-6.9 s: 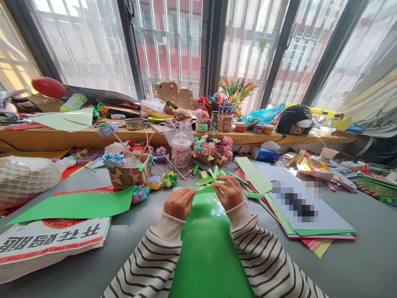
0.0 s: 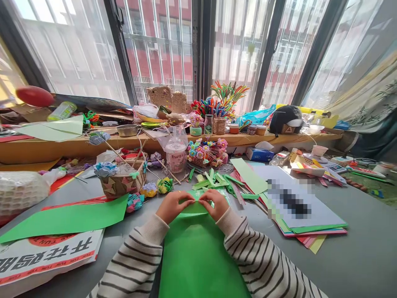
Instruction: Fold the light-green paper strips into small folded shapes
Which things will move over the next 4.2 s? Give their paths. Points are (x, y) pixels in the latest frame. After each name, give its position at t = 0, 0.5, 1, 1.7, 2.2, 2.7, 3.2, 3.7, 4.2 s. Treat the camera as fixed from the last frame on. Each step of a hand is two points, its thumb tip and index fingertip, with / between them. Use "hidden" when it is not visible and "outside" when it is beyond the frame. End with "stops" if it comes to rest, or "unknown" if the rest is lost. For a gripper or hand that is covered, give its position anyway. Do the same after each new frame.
light-green paper piece: (195, 204) (196, 202) (196, 204) (199, 194) (199, 204) (199, 209) (198, 218) (201, 225) (202, 219)
left hand: (195, 201)/(196, 202) (188, 197)/(188, 198) (190, 198)/(191, 199) (191, 195)/(190, 190) (203, 203)/(203, 192) (195, 198)/(196, 197) (197, 201)/(196, 200) (199, 209)/(200, 211) (197, 203)/(195, 205)

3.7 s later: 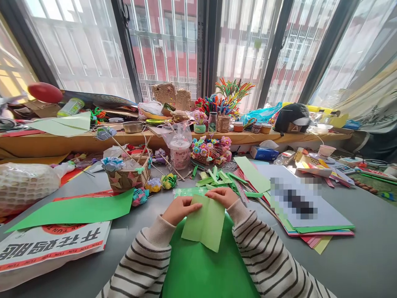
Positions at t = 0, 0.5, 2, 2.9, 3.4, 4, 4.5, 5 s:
light-green paper piece: (205, 221) (205, 215) (208, 219) (207, 220) (204, 217) (206, 201) stops
left hand: (202, 206)/(203, 207) (201, 199)/(198, 201) (203, 198)/(201, 202) (204, 199)/(201, 205) (202, 195)/(201, 196) (205, 195)/(207, 190) (204, 196)/(206, 194) (205, 196)/(207, 195)

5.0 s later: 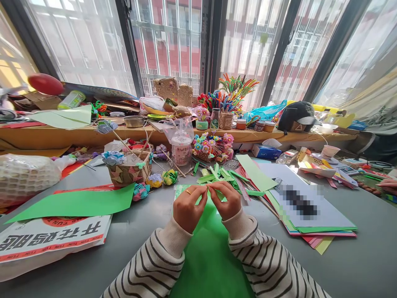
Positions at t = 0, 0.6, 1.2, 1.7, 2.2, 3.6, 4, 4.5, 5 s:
light-green paper piece: (208, 197) (206, 202) (206, 208) (206, 206) (206, 208) (206, 203) (205, 199) (205, 198) (205, 196)
left hand: (206, 193)/(208, 192) (203, 189)/(203, 188) (204, 190)/(203, 190) (202, 189)/(198, 181) (203, 189)/(197, 181) (203, 190)/(193, 180) (202, 190)/(191, 179) stops

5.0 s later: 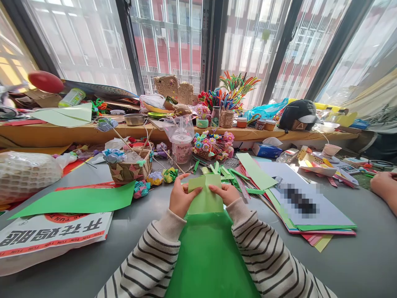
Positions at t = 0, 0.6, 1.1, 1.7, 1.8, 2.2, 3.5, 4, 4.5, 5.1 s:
light-green paper piece: (205, 194) (205, 193) (205, 190) (203, 187) (203, 187) (203, 185) (205, 180) (211, 180) (212, 176) (216, 175)
left hand: (202, 187)/(190, 175) (201, 186)/(188, 174) (202, 187)/(185, 172) (203, 188)/(186, 172) (203, 188)/(187, 172) (202, 186)/(185, 171) (202, 188)/(185, 171) (201, 186)/(184, 171) (202, 189)/(184, 170) (198, 189)/(181, 174)

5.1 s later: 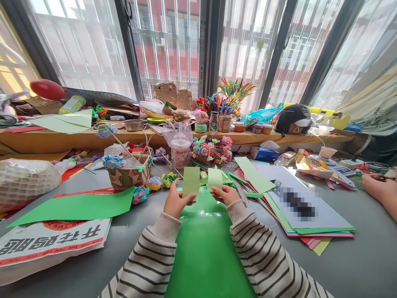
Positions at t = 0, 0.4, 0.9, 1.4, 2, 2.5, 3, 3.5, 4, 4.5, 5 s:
light-green paper piece: (215, 180) (204, 182) (205, 195) (204, 191) (202, 189) (201, 195) (199, 196) stops
light-green paper half-sheet: (191, 182) (201, 210) stops
left hand: (197, 194)/(180, 179) (195, 189)/(196, 189) (203, 200)/(201, 202) (199, 193)/(198, 194) (202, 197)/(199, 197) (198, 190)/(198, 191) (200, 195)/(197, 191) stops
right hand: (212, 187)/(213, 189) (207, 193)/(205, 196) (209, 190)/(208, 190) (209, 191)/(211, 187) (210, 192)/(209, 185) (210, 194)/(207, 195) (207, 191)/(207, 190) (206, 193)/(206, 192) stops

